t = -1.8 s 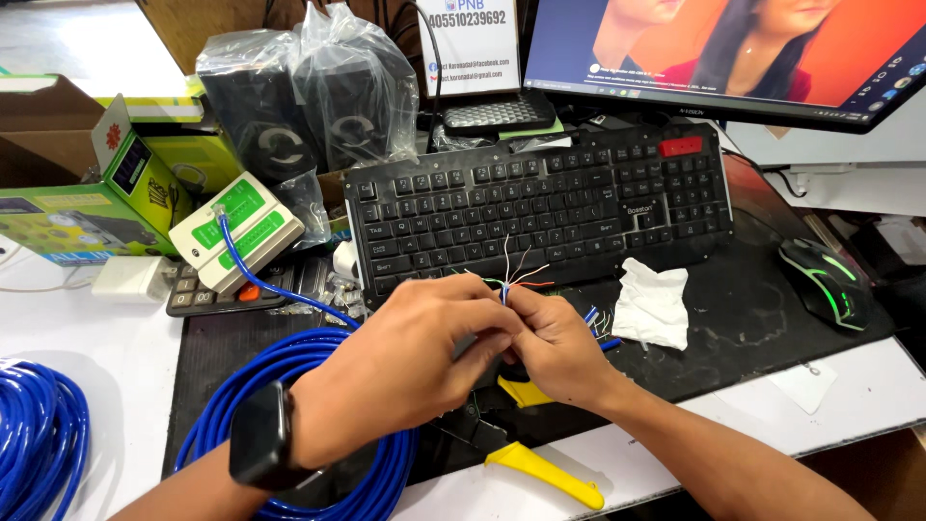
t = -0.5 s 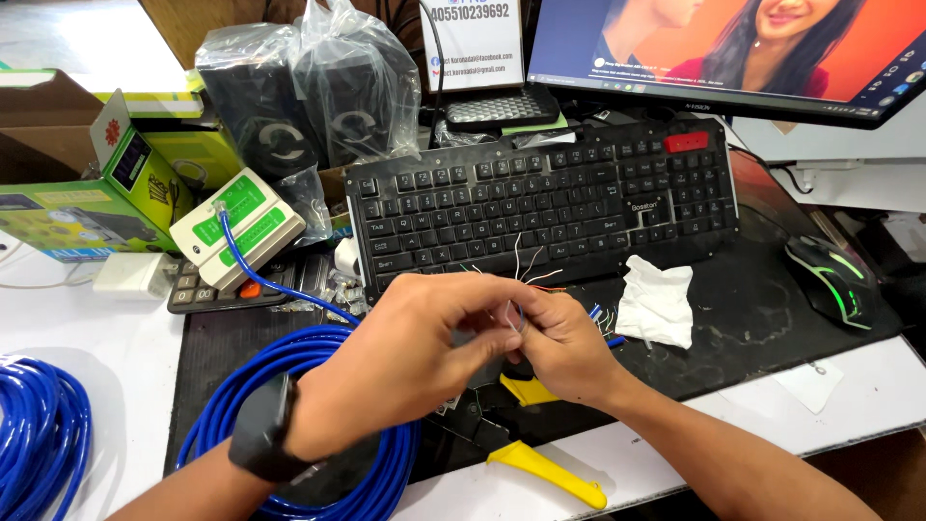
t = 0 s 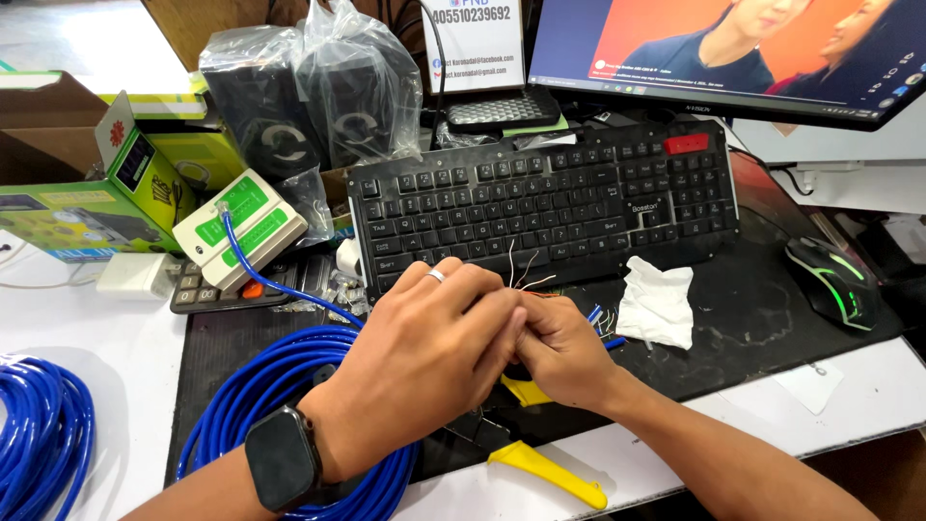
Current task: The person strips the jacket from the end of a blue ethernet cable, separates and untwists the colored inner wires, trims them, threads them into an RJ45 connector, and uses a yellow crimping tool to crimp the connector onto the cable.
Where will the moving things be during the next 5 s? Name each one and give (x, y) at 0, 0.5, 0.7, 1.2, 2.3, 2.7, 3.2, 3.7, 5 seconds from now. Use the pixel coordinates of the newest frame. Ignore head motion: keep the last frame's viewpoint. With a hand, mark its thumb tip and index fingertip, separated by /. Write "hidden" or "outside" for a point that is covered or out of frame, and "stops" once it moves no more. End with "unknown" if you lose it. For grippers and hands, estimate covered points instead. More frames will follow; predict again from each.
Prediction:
blue ethernet cable with stripped end: (514, 297) (512, 301) (514, 302) (511, 317) (517, 310) (518, 310) (504, 319) (474, 330) (464, 317)
left hand: (515, 330)/(507, 319) (485, 345)/(498, 313) (487, 344)/(512, 317) (503, 311)/(469, 296) (510, 352)/(506, 341) (521, 358)/(510, 357) (368, 365)/(419, 320) (350, 411)/(375, 372) (474, 289)/(464, 299)
right hand: (503, 319)/(494, 336) (491, 327)/(490, 337) (495, 332)/(488, 338) (502, 329)/(487, 340) (506, 323)/(490, 330) (507, 320)/(487, 327) (499, 328)/(488, 336) (478, 331)/(465, 329) (472, 350)/(466, 317)

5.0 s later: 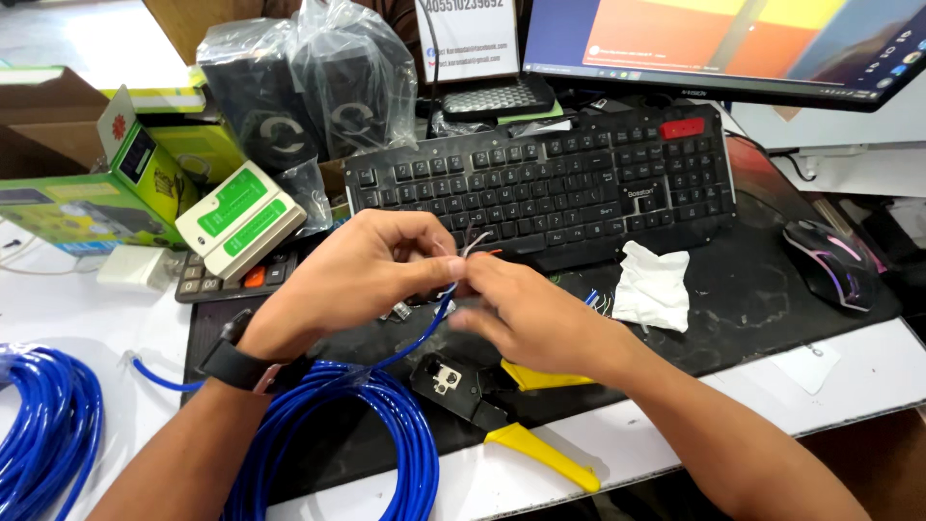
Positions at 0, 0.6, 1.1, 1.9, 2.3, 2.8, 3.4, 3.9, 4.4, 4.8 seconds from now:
blue ethernet cable with stripped end: (449, 294) (442, 300) (454, 288) (456, 333) (459, 337) (460, 335) (460, 334) (451, 321) stops
yellow-handled crimping tool: (503, 410) (514, 393) (515, 379) stops
left hand: (457, 266)/(448, 276) (443, 258)/(424, 268) (446, 252)/(434, 268) (451, 269)/(474, 287) (455, 290)/(474, 298) (447, 303)/(453, 303) (463, 304)/(471, 310) (457, 284)/(466, 289) stops
right hand: (457, 324)/(452, 295) (521, 435)/(485, 343) (456, 299)/(449, 307) (473, 325)/(458, 339) (475, 335)/(466, 349) (476, 331)/(470, 345) (485, 323)/(475, 331) (460, 343)/(444, 332) (460, 335)/(446, 328) (461, 336)/(456, 331)

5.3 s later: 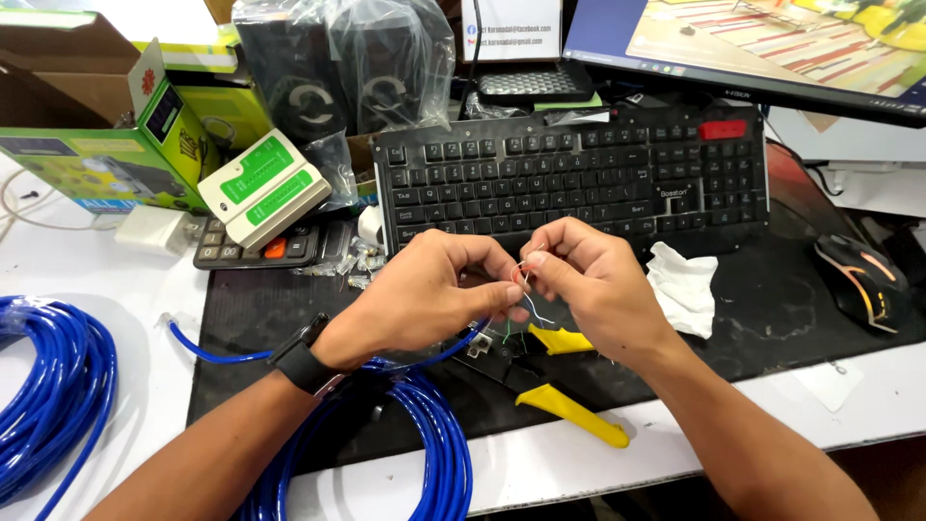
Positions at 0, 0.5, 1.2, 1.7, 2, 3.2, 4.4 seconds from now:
blue ethernet cable with stripped end: (499, 308) (504, 313) (499, 285) (513, 310) stops
left hand: (517, 292)/(517, 294) (516, 297)/(519, 304) (496, 257)/(503, 264) (518, 282)/(521, 291) (522, 286)/(524, 293) (529, 294)/(523, 306) (523, 290)/(522, 299)
right hand: (535, 260)/(530, 260) (534, 269)/(529, 264) (530, 282)/(524, 281) (544, 261)/(542, 274) (542, 260)/(540, 271) (547, 277)/(555, 272) (541, 263)/(539, 287)

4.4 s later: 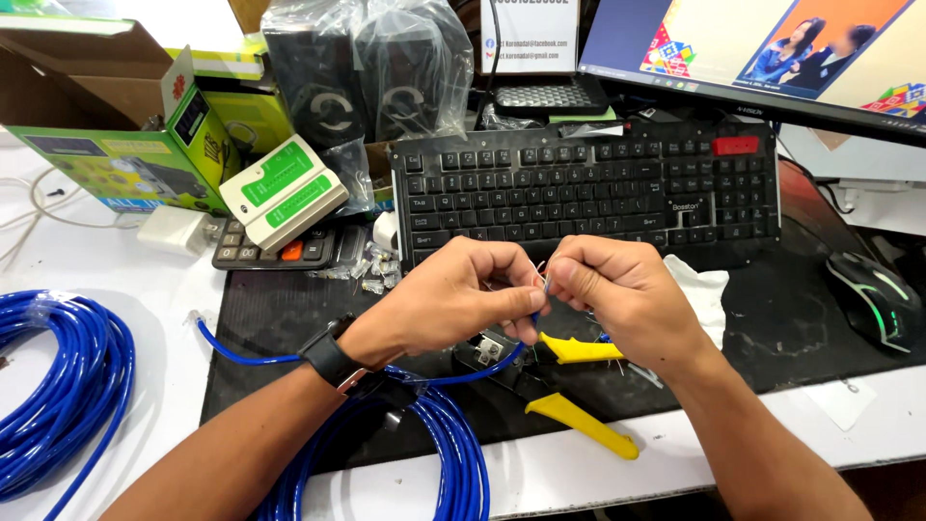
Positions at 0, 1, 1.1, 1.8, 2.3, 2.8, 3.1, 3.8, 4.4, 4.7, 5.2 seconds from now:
blue ethernet cable with stripped end: (534, 316) (525, 293) (524, 292) (515, 286) (528, 297) (524, 288) (522, 287) (531, 306) (521, 299) (516, 287) (533, 297)
left hand: (540, 295)/(538, 304) (520, 261)/(522, 274) (521, 264)/(525, 275) (513, 252)/(516, 266) (530, 273)/(529, 281) (524, 258)/(525, 271) (521, 259)/(523, 272) (537, 290)/(533, 300) (524, 279)/(526, 298) (521, 257)/(524, 274) (537, 279)/(544, 288)
right hand: (557, 269)/(554, 293) (546, 306)/(547, 299) (558, 293)/(560, 285) (539, 306)/(539, 301) (554, 269)/(556, 260) (568, 271)/(569, 247) (544, 282)/(545, 273) (548, 273)/(556, 263) (520, 324)/(515, 310) (547, 273)/(551, 267) (557, 267)/(559, 265)

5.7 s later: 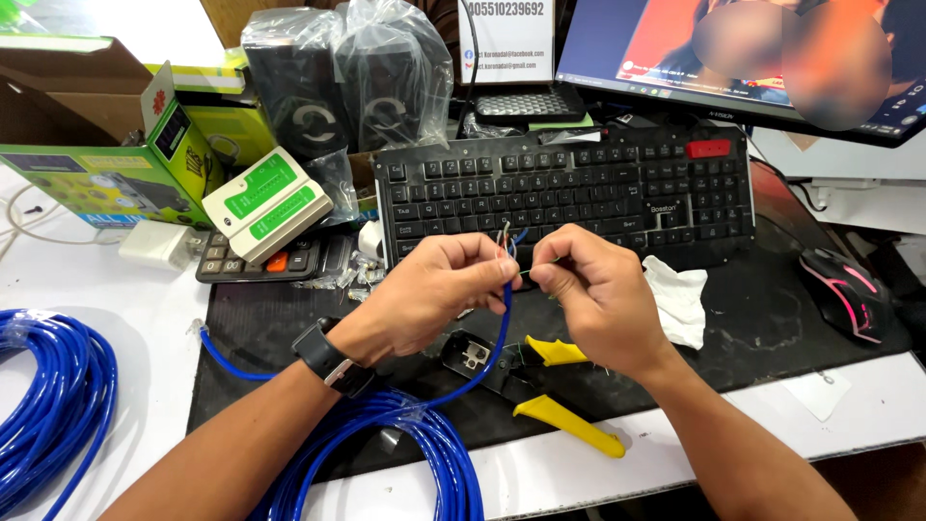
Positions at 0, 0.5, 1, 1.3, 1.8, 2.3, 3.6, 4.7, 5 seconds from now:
left hand: (509, 263)/(515, 274) (519, 277)/(503, 291) (505, 266)/(497, 289) (502, 264)/(499, 275) (509, 280)/(497, 295) (504, 264)/(511, 279) (504, 259)/(500, 269) (509, 274)/(503, 264) (522, 282)/(510, 271)
right hand: (538, 268)/(543, 269) (530, 268)/(541, 251) (480, 315)/(480, 299) (526, 272)/(533, 271) (525, 261)/(536, 256) (475, 318)/(484, 291) (526, 253)/(520, 259) (516, 273)/(510, 249) (526, 256)/(523, 266)

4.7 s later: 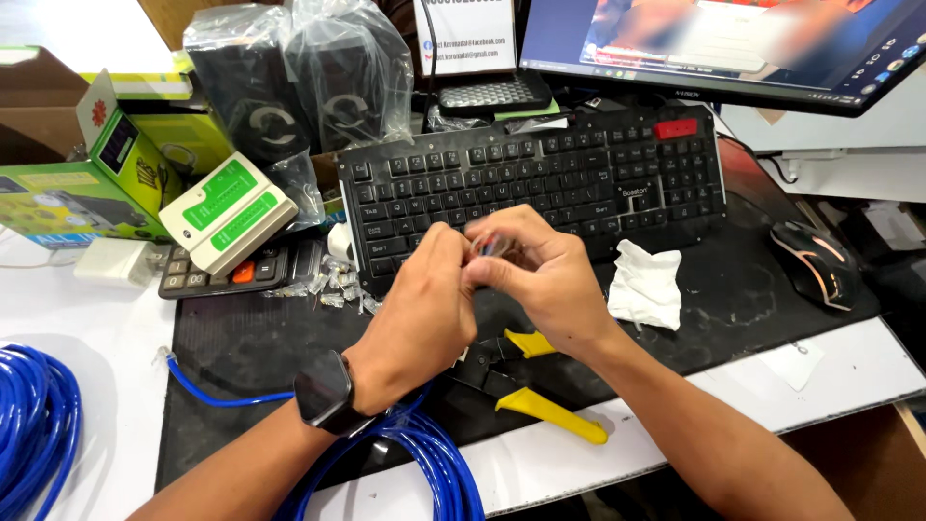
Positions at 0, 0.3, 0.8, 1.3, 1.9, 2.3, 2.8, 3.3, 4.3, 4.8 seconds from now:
blue ethernet cable with stripped end: (472, 278) (477, 273) (480, 264) (477, 264) (481, 273) (474, 268) (484, 262) (467, 279) (490, 280) (486, 274)
left hand: (473, 270)/(467, 260) (487, 277)/(475, 267) (490, 267)/(492, 269) (485, 267)/(495, 257) (490, 270)/(489, 274) (477, 260)/(485, 269) (492, 258)/(498, 257) (491, 273)/(474, 273) (510, 276)/(492, 281) (501, 273)/(505, 264)
right hand: (480, 268)/(473, 244) (491, 250)/(488, 260) (498, 242)/(493, 249) (488, 268)/(474, 249) (497, 245)/(496, 258) (495, 249)/(483, 241) (494, 241)/(506, 247) (493, 237)/(501, 258) (512, 251)/(524, 267) (513, 243)/(530, 258)

